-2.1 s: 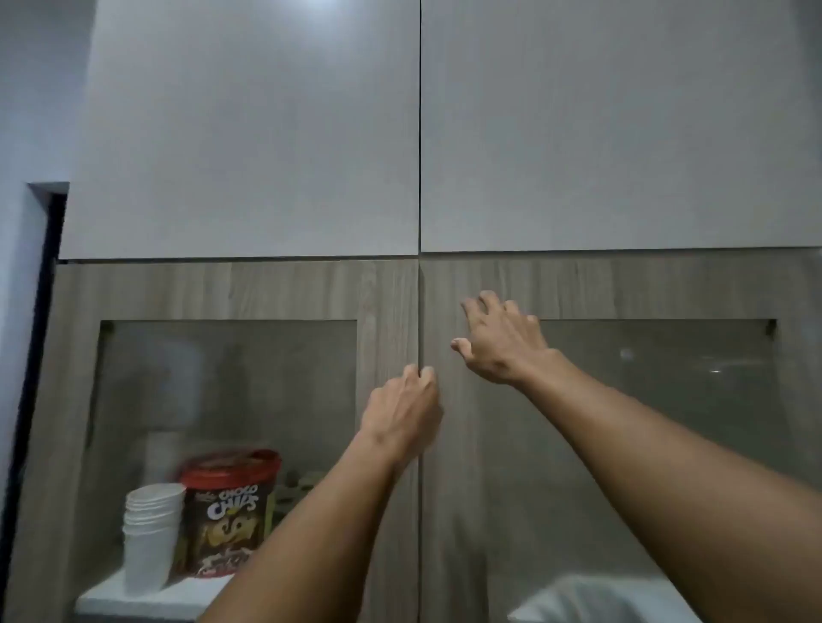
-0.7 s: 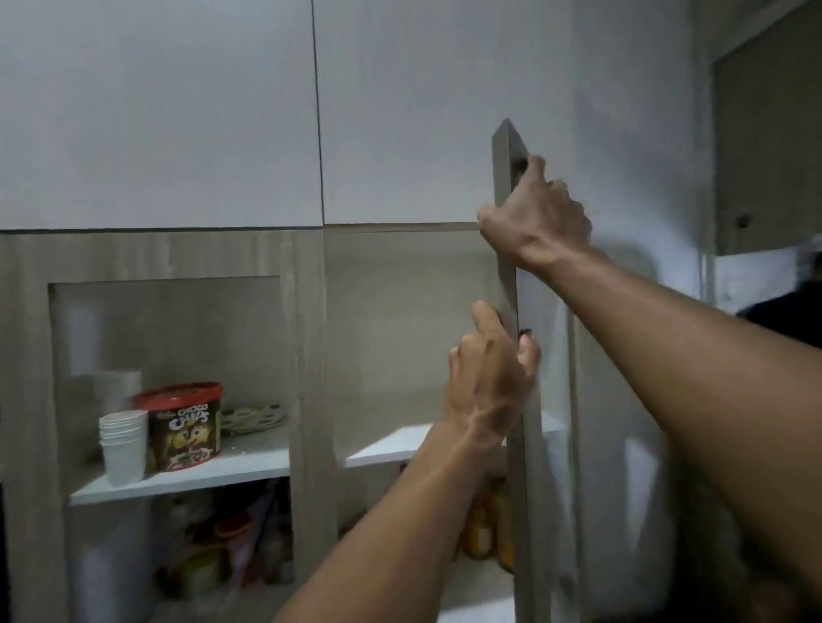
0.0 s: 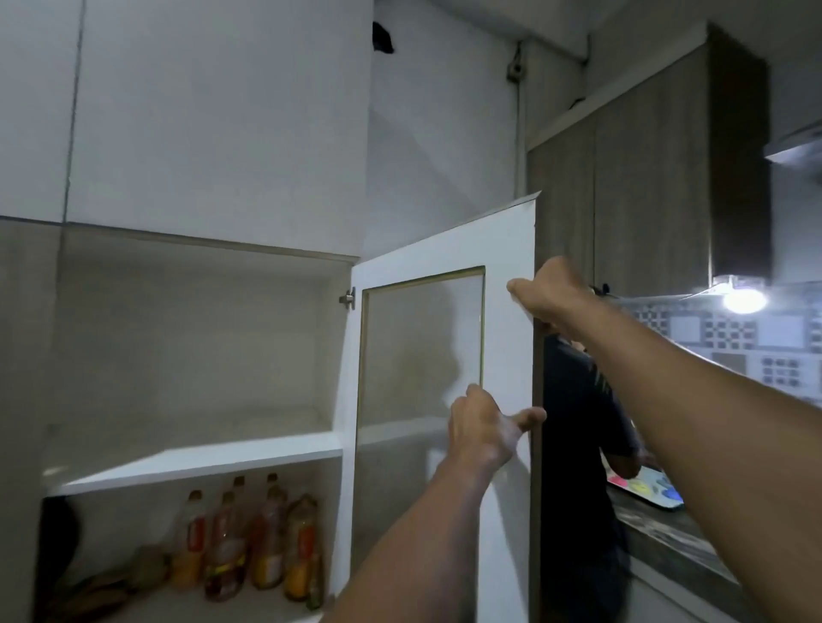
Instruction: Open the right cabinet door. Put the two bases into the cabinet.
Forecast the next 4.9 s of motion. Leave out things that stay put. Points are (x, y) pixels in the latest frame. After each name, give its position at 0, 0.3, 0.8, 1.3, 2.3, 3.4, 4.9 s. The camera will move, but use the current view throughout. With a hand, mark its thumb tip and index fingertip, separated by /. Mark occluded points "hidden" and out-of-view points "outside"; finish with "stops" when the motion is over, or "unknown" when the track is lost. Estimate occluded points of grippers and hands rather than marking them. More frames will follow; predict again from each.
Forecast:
glass-panel cabinet door: (439, 443) (480, 435) (472, 450) hidden hidden hidden hidden
round black kettle base: hidden hidden hidden hidden outside outside (193, 448)
round black kettle base: hidden hidden hidden outside outside outside (262, 424)
left hand: (548, 407)/(491, 411) (596, 410)/(539, 399) (452, 397)/(427, 399) outside outside outside (181, 452)/(143, 424)
right hand: (517, 286)/(529, 299) (562, 293)/(573, 308) (471, 318)/(473, 283) outside outside outside (204, 441)/(226, 420)

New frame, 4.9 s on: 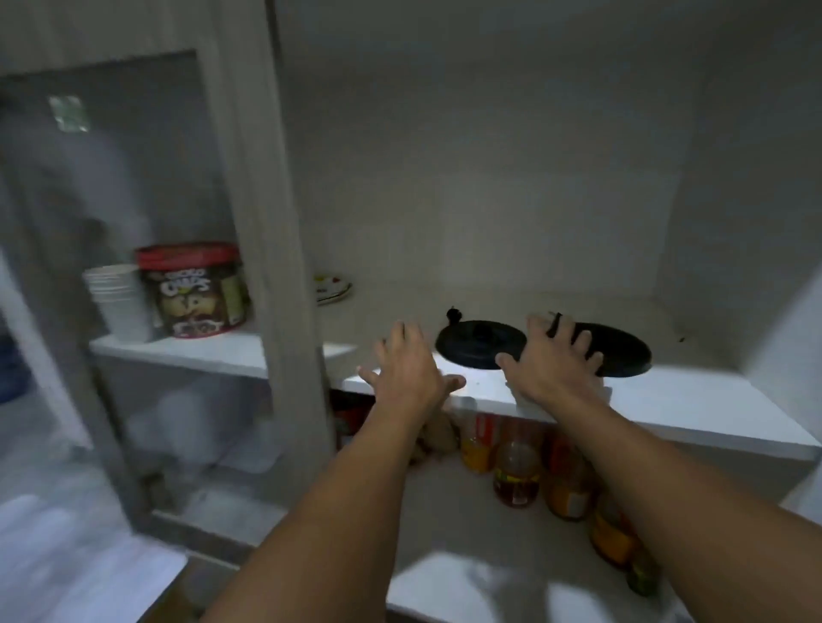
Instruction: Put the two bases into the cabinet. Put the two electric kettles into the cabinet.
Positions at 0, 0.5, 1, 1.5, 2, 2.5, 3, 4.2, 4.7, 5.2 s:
round black kettle base: (482, 343) (482, 343) (482, 343) (482, 343) (482, 343) (482, 343) (482, 343) (482, 343) (498, 362) (513, 319)
round black kettle base: (606, 349) hidden hidden hidden (584, 365) (584, 365) (584, 365) (584, 365) (564, 363) (561, 314)
steel electric kettle: hidden hidden hidden hidden hidden (272, 422) (473, 260) (479, 285) (477, 284) (497, 260)
steel electric kettle: outside outside outside outside outside (807, 561) (629, 263) (600, 286) (591, 288) (580, 257)
right hand: (498, 357)/(530, 323) outside unknown

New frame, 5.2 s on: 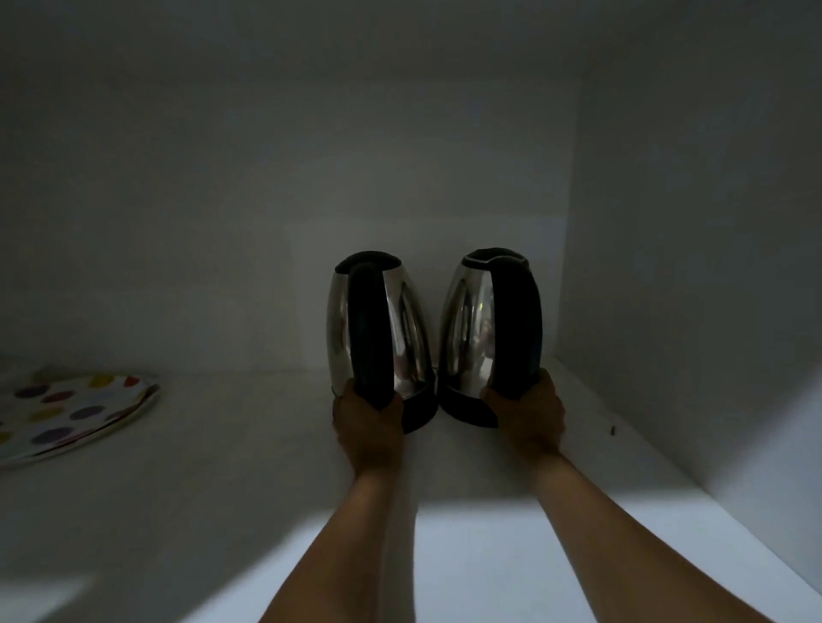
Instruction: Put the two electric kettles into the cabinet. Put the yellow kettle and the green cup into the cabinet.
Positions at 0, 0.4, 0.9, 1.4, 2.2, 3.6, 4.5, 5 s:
round black kettle base: (411, 417) (408, 400) (394, 398) stops
round black kettle base: (475, 411) (473, 394) (487, 394) stops
yellow plastic pitcher: hidden hidden hidden hidden hidden hidden (267, 512) (249, 368)
green lidded cup: hidden hidden hidden hidden hidden hidden outside (111, 388)
left hand: (397, 396)/(369, 386) (393, 402)/(351, 396) outside unknown
right hand: (483, 391)/(518, 374) (489, 401)/(532, 388) outside/(284, 613) unknown

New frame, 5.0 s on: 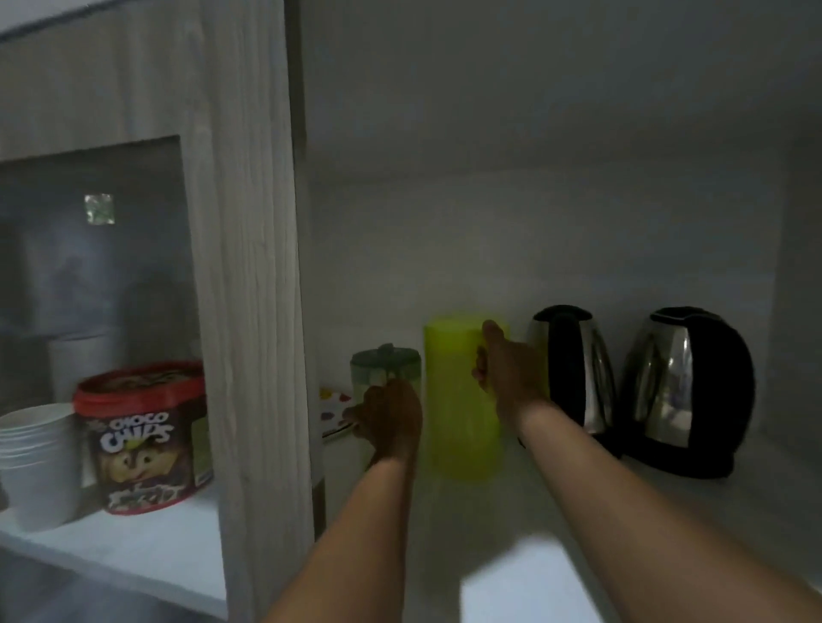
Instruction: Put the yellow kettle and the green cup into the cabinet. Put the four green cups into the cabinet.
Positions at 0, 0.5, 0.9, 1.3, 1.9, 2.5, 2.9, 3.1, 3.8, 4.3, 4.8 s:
yellow plastic pitcher: (464, 396) (447, 363) (447, 355) stops
green lidded cup: (387, 396) (388, 367) stops
left hand: (387, 390)/(395, 394) (372, 356)/(364, 363) (396, 369)/(384, 386) (406, 408)/(395, 428) unknown
right hand: (487, 322)/(479, 353) (460, 306)/(451, 334) (468, 327)/(480, 362) (497, 386)/(513, 402) unknown

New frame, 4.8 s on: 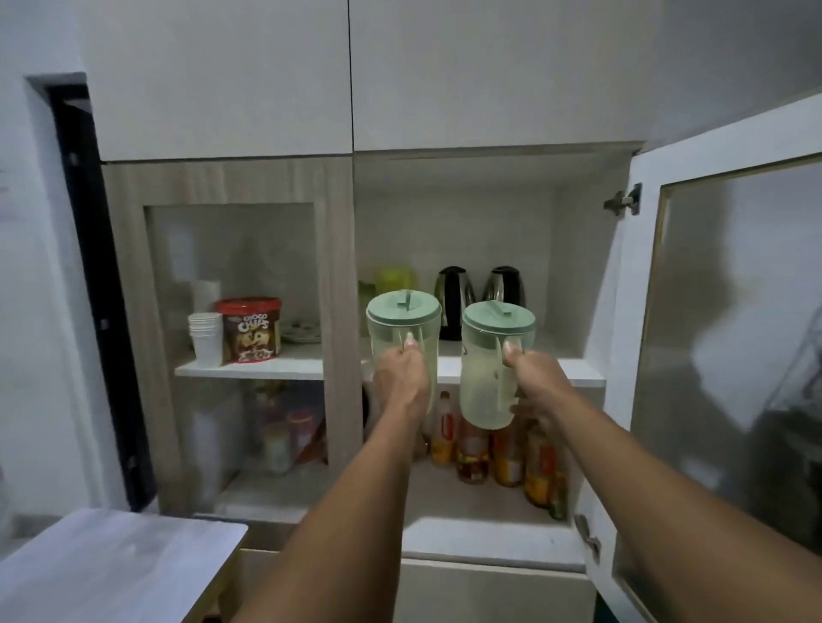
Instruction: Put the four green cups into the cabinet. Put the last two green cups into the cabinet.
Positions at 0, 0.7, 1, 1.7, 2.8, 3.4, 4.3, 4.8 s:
green lidded cup: (403, 347) (372, 325) (348, 322) (352, 311) hidden hidden hidden hidden
green lidded cup: (496, 364) (418, 324) (394, 318) (387, 316) stops
green lidded cup: outside outside outside outside outside outside outside (104, 521)
left hand: (407, 335)/(426, 360) (380, 313)/(389, 320) (360, 299)/(354, 310) (374, 296)/(373, 308) outside outside outside outside
right hand: (506, 343)/(498, 359) (419, 304)/(418, 316) (398, 296)/(393, 312) (416, 294)/(417, 308) outside outside outside (26, 509)/(28, 536)

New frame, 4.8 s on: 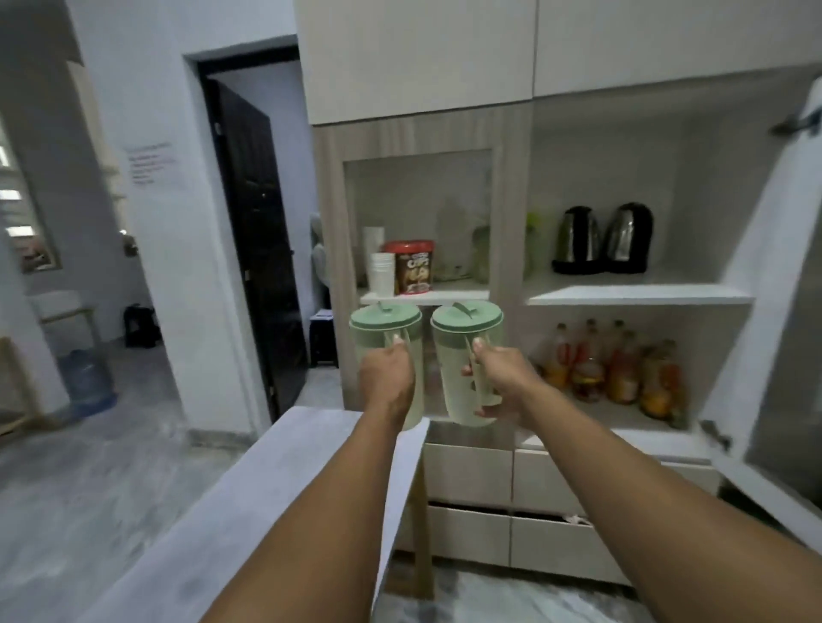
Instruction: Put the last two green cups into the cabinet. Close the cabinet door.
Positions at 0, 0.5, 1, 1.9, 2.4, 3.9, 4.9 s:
glass-panel cabinet door: (786, 334) (786, 334) (786, 334) hidden hidden outside outside
green lidded cup: (389, 364) (628, 264) (629, 247) (635, 240) (637, 237) hidden hidden
green lidded cup: (467, 362) (713, 267) (695, 247) (694, 239) (693, 235) hidden (722, 215)
left hand: (399, 333)/(405, 355) (637, 239)/(644, 262) (636, 231)/(636, 245) unknown
right hand: (476, 336)/(466, 356) (731, 246)/(713, 261) (701, 233)/(694, 241) unknown

